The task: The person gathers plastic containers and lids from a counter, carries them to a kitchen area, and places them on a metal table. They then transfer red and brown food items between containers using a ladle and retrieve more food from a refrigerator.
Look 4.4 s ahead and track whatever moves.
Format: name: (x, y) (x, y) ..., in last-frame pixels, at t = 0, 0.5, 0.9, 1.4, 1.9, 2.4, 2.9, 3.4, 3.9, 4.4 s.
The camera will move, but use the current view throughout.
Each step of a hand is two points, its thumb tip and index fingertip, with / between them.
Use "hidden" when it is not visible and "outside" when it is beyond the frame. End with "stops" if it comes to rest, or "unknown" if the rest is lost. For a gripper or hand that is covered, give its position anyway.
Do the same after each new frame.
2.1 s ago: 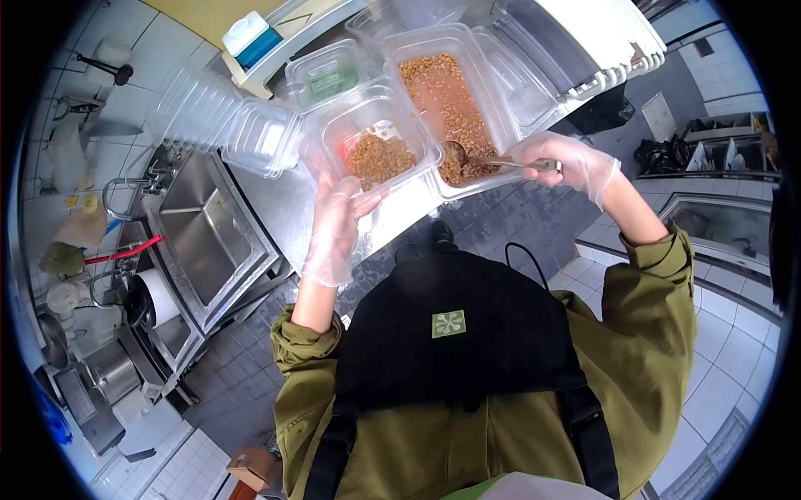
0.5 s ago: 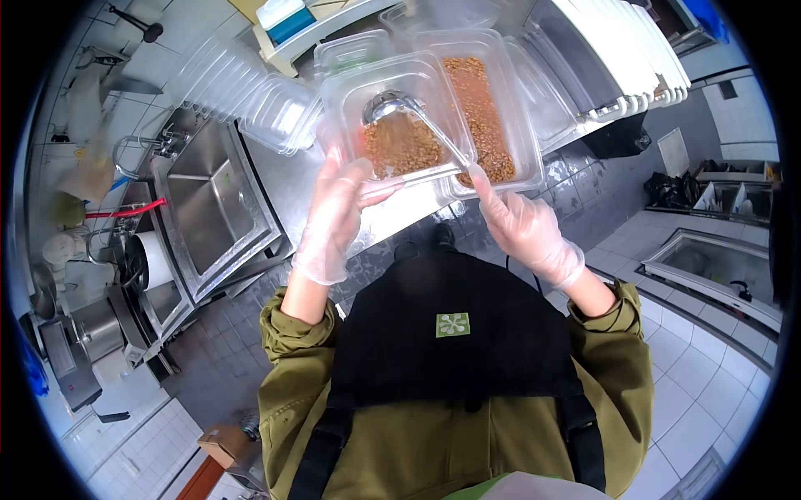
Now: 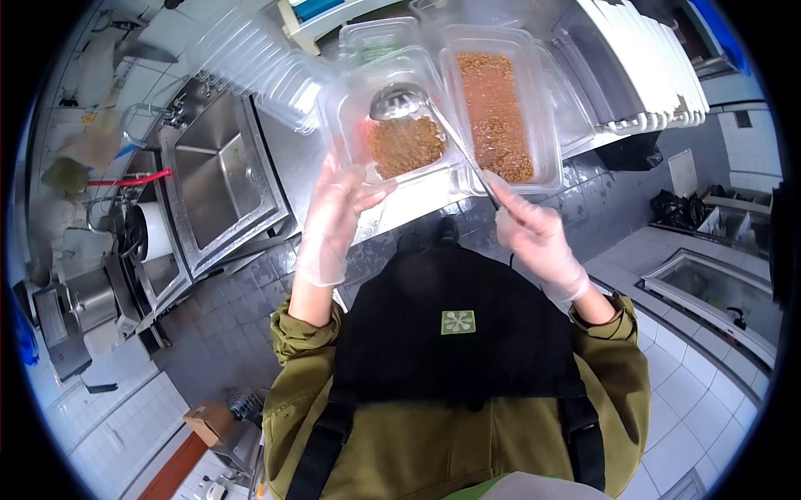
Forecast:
small clear container of brown grains: (393, 124) (306, 217) (307, 207) (321, 188) stops
perforated metal ladle: (448, 131) (402, 149) (405, 150) (535, 139) (538, 145) (537, 152) (528, 157) (517, 150) (292, 168) (304, 232)
left hand: (362, 173)/(346, 138) (307, 255)/(292, 244) (315, 246)/(297, 230) (308, 214)/(299, 211) (270, 213)/(254, 206) (266, 205)/(249, 195) (259, 210)/(246, 202) (273, 177)/(264, 164) (305, 184)/(314, 182) (301, 243)/(297, 249)
right hand: (502, 228)/(491, 180) (463, 216)/(444, 179) (458, 211)/(441, 176) (545, 205)/(544, 166) (532, 221)/(540, 182) (532, 229)/(540, 189) (530, 229)/(535, 189) (536, 202)/(528, 179) (320, 229)/(313, 194) (510, 119)/(511, 103)

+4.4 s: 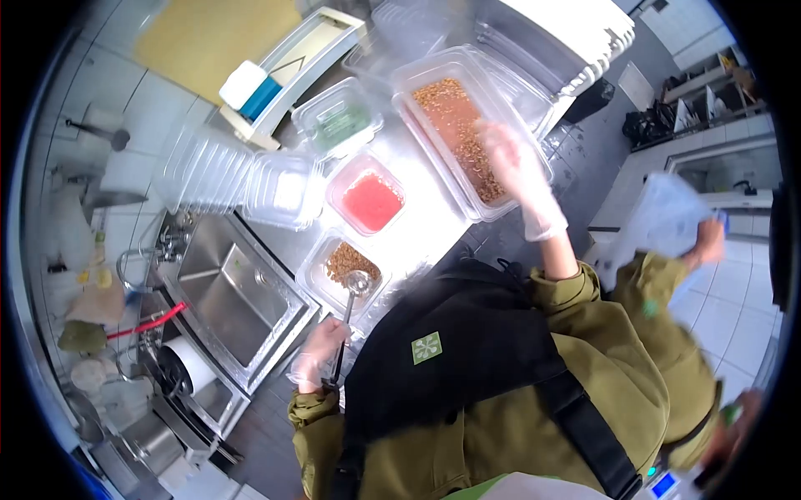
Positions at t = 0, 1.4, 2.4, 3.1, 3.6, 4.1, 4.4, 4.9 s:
large clear plastic lid: (516, 90) (520, 98) (468, 119) (460, 128) stops
left hand: (348, 330)/(347, 336) (499, 208)/(483, 203) (429, 139)/(404, 134) (471, 130)/(450, 113) (550, 138)/(550, 137) (545, 140)/(539, 145) (559, 138)/(555, 147) (541, 143)/(546, 150)
right hand: (489, 144)/(482, 128) (565, 117)/(566, 120) (523, 131)/(524, 104) (554, 148)/(548, 155) (605, 141)/(603, 146) (590, 150)/(590, 155) (593, 140)/(595, 145) (585, 98)/(587, 101)

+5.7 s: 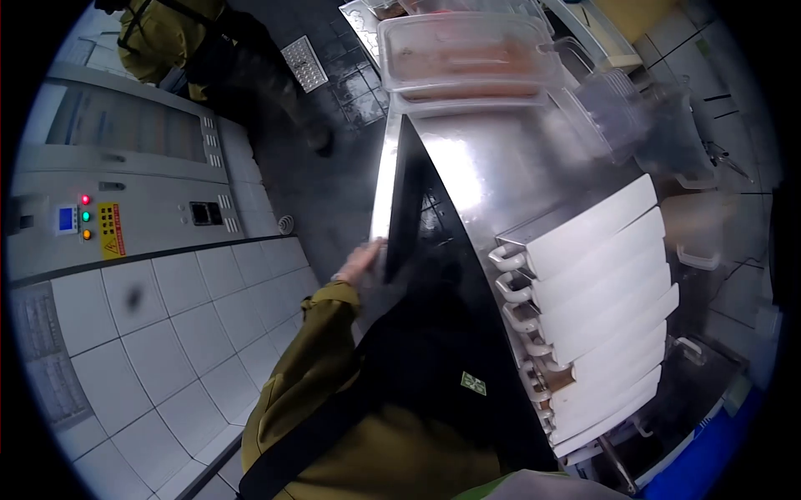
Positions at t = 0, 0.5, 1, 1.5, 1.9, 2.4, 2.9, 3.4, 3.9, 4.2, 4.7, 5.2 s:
large clear container of brown grains: (467, 65) (467, 65) (467, 68) (418, 114) (327, 195) (385, 220) (428, 203) (486, 186) (478, 177) (491, 152) (483, 123) (483, 123)
large clear plastic lid: (467, 52) (467, 52) (468, 55) (417, 99) (324, 187) (384, 215) (420, 199) (473, 182) (462, 176) (481, 153) (468, 137) (468, 137)
large lidded container of red food: (469, 100) hidden hidden hidden hidden hidden (438, 169) (465, 192) (461, 184) (475, 161) (467, 140) (467, 140)
steel refrigerator door: (396, 194) (341, 155) (351, 142) stops
white printed plastic bag: hidden hidden hidden hidden hidden (455, 129) (455, 129) (455, 129) (461, 123) (414, 154) (443, 182) (491, 165)
left hand: (374, 237)/(377, 245) (295, 143)/(292, 143) (434, 31)/(446, 43) (391, 62)/(405, 80) (291, 193)/(303, 201) (361, 199)/(365, 204) (422, 174)/(422, 178) (484, 147)/(487, 141) (461, 122)/(461, 120) (404, 152)/(404, 146) (436, 177)/(440, 173) (490, 168)/(492, 155)
right hand: (522, 335)/(517, 340) (445, 288)/(442, 292) (485, 97)/(483, 98) (448, 142)/(443, 134) (349, 207)/(358, 196) (401, 236)/(394, 234) (447, 224)/(446, 216) (507, 209)/(512, 195) (505, 190)/(509, 182) (519, 164)/(521, 155) (515, 186)/(522, 177) (491, 171)/(502, 167)

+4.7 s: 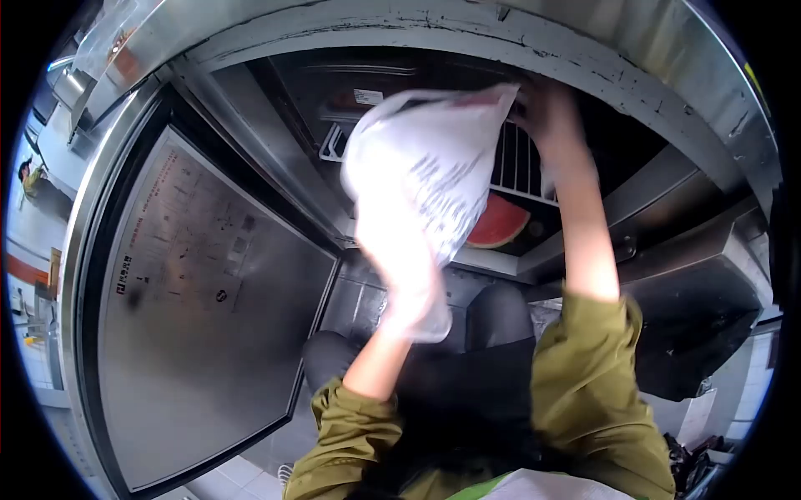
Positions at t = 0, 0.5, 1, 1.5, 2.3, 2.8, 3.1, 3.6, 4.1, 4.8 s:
steel refrigerator door: (206, 300) (206, 300) (206, 300) (206, 300) (206, 300) (257, 355) (289, 268) hidden hidden hidden
white printed plastic bag: (432, 169) (459, 96) (451, 122) (451, 122) (451, 122) hidden hidden hidden hidden hidden
large clear container of yellow grains: (385, 193) (385, 193) (391, 188) (393, 228) (374, 364) hidden hidden hidden hidden hidden
large clear plastic lid: hidden (387, 188) (389, 182) (392, 223) (370, 359) hidden hidden hidden hidden hidden
left hand: (399, 198)/(393, 186) (459, 115)/(437, 94) (377, 191)/(379, 197) (387, 271)/(388, 272) unknown
right hand: (536, 74)/(517, 70) (461, 131)/(464, 117) (474, 267)/(468, 261) (422, 219)/(420, 218) (409, 334)/(405, 324) unknown

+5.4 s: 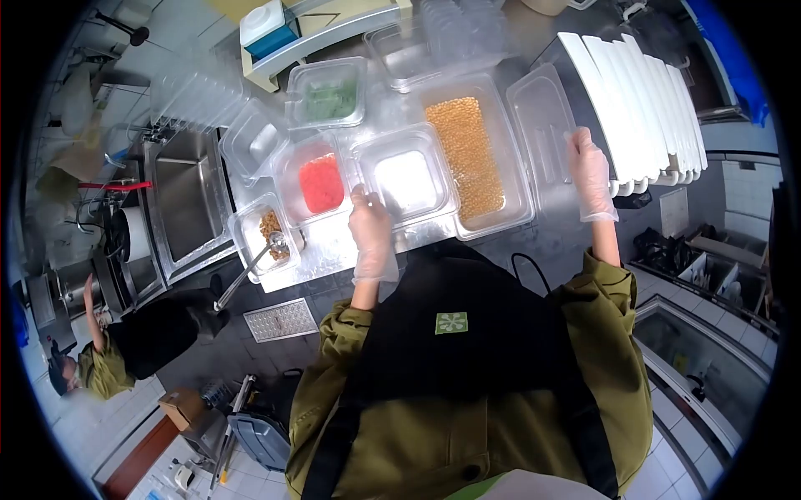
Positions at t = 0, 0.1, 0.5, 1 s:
large clear plastic lid: (546, 131) (550, 128) (563, 112) (347, 108)
left hand: (373, 196)/(361, 186) (381, 195)/(368, 186) (383, 192)/(358, 179) (323, 158)/(324, 151)
right hand: (572, 139)/(578, 141) (577, 136)/(582, 139) (603, 126)/(606, 125) (389, 65)/(387, 69)

